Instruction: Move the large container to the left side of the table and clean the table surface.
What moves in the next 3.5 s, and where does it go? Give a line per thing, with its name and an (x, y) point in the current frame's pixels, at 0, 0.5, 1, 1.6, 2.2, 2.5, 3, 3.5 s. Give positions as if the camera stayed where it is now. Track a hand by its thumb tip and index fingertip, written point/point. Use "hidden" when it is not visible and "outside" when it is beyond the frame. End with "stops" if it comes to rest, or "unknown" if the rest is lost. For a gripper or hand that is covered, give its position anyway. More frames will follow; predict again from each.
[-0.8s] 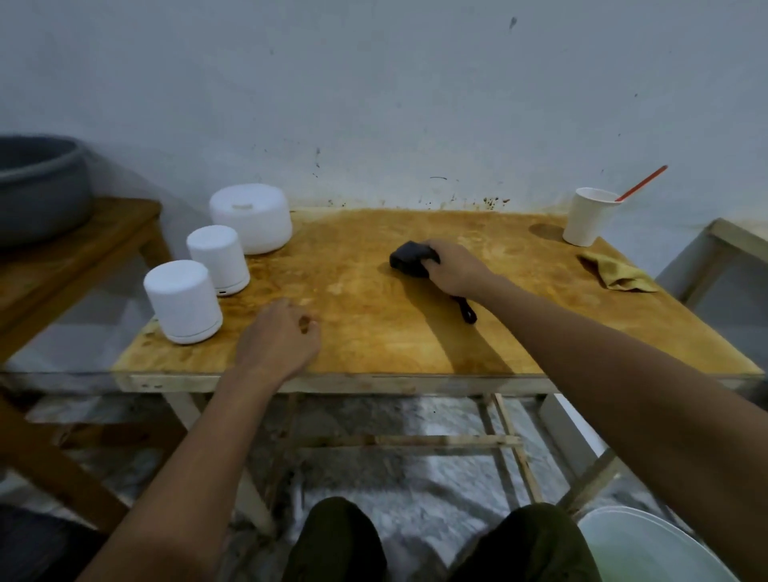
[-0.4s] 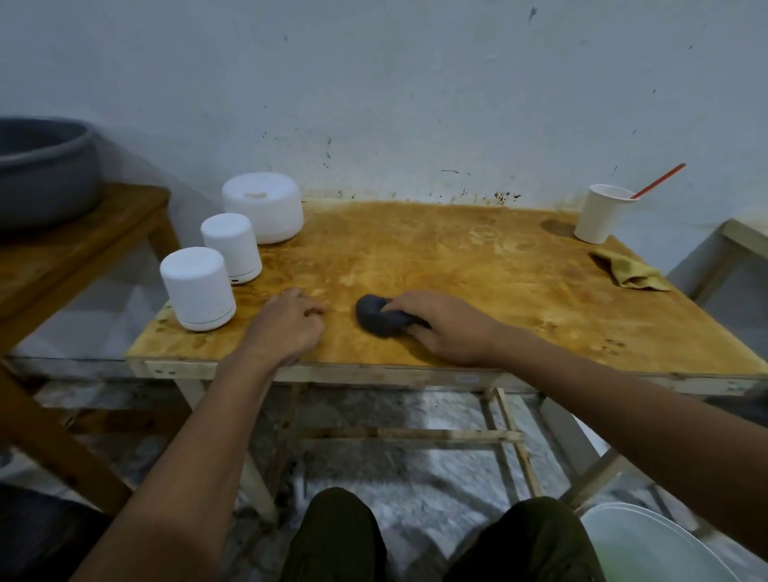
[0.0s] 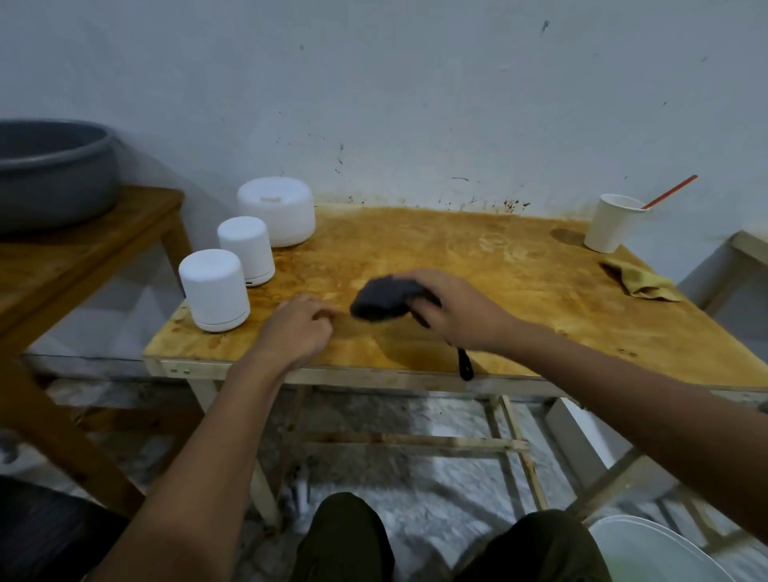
dark gray cloth-covered brush with black handle: (391, 299) (350, 296) (382, 390) (444, 290) (526, 272) (509, 285) (567, 357) (668, 306)
left hand: (324, 317)/(342, 308) (313, 299)/(327, 294) (353, 330)/(339, 308) (398, 331)/(370, 308) (475, 329)/(452, 306) (482, 333)/(459, 314) (491, 336)/(457, 313) (499, 338)/(455, 314)
right hand: (407, 298)/(386, 283) (367, 303)/(349, 293) (402, 371)/(372, 367) (459, 299)/(444, 288) (544, 271)/(529, 253) (522, 291)/(509, 279) (589, 353)/(562, 331) (681, 307)/(669, 295)

